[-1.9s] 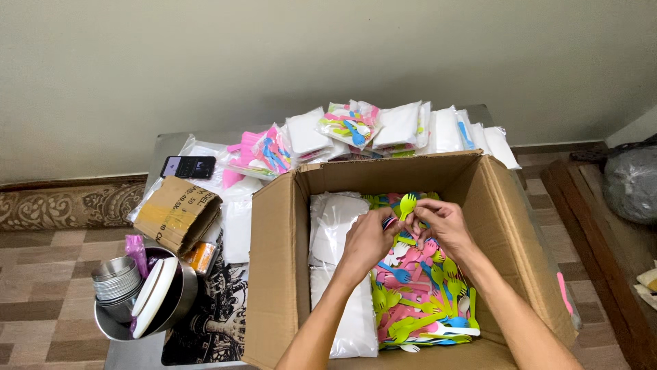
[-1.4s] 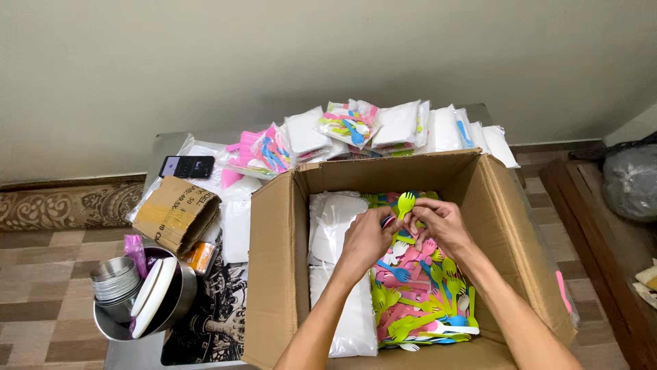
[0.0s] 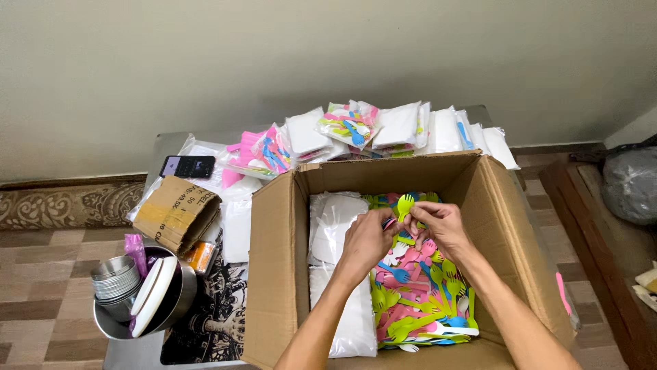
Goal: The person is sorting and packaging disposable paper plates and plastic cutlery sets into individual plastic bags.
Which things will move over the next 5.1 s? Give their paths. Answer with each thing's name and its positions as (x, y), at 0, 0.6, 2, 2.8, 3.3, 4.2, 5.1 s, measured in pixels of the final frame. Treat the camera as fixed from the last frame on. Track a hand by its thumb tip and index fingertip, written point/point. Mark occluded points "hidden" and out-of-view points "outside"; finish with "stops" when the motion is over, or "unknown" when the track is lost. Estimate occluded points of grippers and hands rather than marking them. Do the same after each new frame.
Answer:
clear bag of white paper plates: (335, 228) (335, 228) (335, 228) (335, 228) (335, 228) (340, 227) (364, 217)
bunch of colorful plastic cutlery: (392, 221) (392, 221) (376, 230) (382, 220) (386, 220) (393, 220) (416, 270)
left hand: (400, 228)/(399, 230) (399, 228)/(399, 232) (362, 200)/(369, 194) (384, 209)/(385, 203) (398, 213)/(394, 199) (330, 281)/(332, 288) (357, 220)/(351, 234)
right hand: (410, 212)/(404, 210) (409, 211)/(404, 211) (381, 233)/(375, 208) (376, 246)/(373, 245) (384, 243)/(385, 244) (392, 237)/(387, 236) (411, 287)/(424, 303)

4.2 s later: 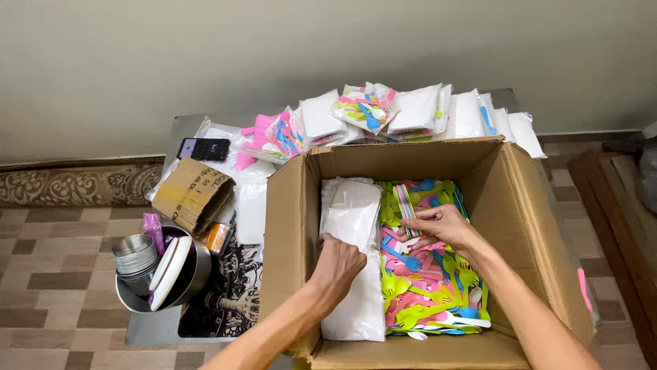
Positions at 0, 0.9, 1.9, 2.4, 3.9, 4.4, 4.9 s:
clear bag of white paper plates: (351, 214) (375, 204) (380, 222) (383, 236) (373, 207) (366, 207) (378, 203)
bunch of colorful plastic cutlery: (407, 209) (427, 261) (368, 221) (377, 232) (361, 194) (360, 188) (375, 188)
green plastic fork: hidden hidden hidden (393, 245) (386, 220) (372, 222) (386, 211)
left hand: (339, 267)/(341, 274) (369, 207)/(362, 221) (392, 244)/(384, 259) (381, 250)/(381, 234) (332, 169)/(363, 164) (333, 157)/(376, 168) (343, 162)/(392, 162)
right hand: (404, 226)/(399, 224) (422, 277)/(434, 293) (403, 252)/(422, 243) (409, 231)/(407, 225) (393, 263)/(401, 232) (396, 277)/(383, 258) (386, 271)/(390, 242)

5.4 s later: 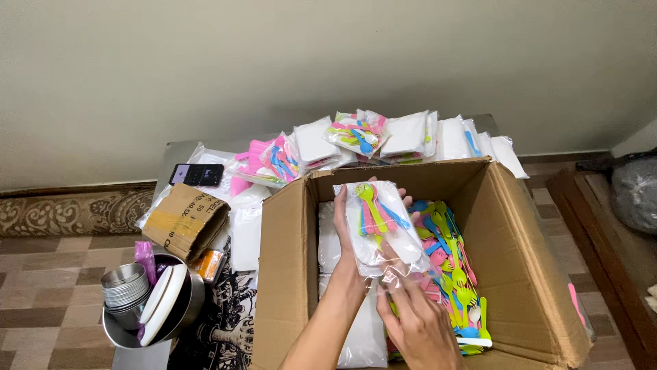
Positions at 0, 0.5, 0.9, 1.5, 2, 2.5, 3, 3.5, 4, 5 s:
bunch of colorful plastic cutlery: (376, 211) (376, 212) (379, 214) (381, 216) (388, 220) (390, 221) (387, 220) stops
green plastic fork: (379, 237) (383, 247) (385, 260) (388, 257) (381, 241) (377, 239) (374, 236) (402, 239) (393, 233) (396, 229)
left hand: (347, 185)/(375, 183) (347, 187)/(375, 184) (349, 191)/(376, 190) (349, 197)/(379, 198) (356, 195)/(404, 201) (358, 192)/(386, 195) (357, 190)/(385, 194) (354, 194)/(382, 197) (349, 195)/(378, 194) (352, 195)/(377, 197)
right hand: (380, 295)/(380, 268) (391, 290)/(387, 267) (407, 295)/(397, 284) (410, 291)/(405, 278) (397, 276)/(398, 255) (395, 278)/(398, 276) (384, 297)/(375, 282) (418, 285)/(415, 273) (398, 277)/(398, 259) (402, 283)/(408, 266)

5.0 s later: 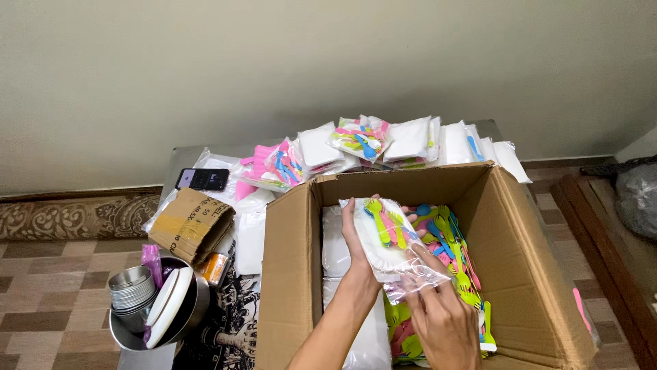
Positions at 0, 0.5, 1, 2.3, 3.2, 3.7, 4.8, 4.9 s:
clear bag of white paper plates: (388, 241) (387, 239) (379, 231) (378, 239) (374, 230) (373, 229) (377, 234) (378, 237)
bunch of colorful plastic cutlery: (385, 223) (386, 224) (372, 215) (372, 216) (360, 211) (355, 212) (360, 218) (361, 221)
green plastic fork: (399, 231) (401, 227) (378, 210) hidden hidden hidden hidden hidden
left hand: (355, 198)/(380, 200) (358, 200)/(384, 202) (346, 196)/(373, 198) (362, 187)/(396, 195) (339, 190)/(374, 184) (331, 195)/(362, 188) (340, 199)/(374, 195) (339, 201)/(371, 198)
right hand: (405, 284)/(411, 267) (409, 282)/(411, 268) (428, 293)/(419, 277) (457, 280)/(448, 297) (434, 335)/(436, 322) (443, 278)/(428, 267) (427, 273)/(418, 273) (430, 268)/(427, 265)

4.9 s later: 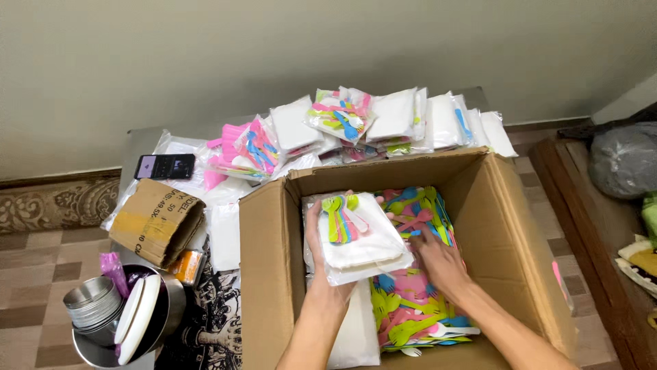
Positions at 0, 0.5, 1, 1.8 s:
pink plastic knife: hidden hidden (434, 237) (429, 351)
left hand: (317, 199)/(353, 190) (313, 201)/(346, 192) (319, 198)/(350, 191) (316, 201)/(345, 201)
right hand: (415, 255)/(412, 252) (408, 278)/(413, 273) (423, 243)/(421, 235) (410, 346)/(422, 356)

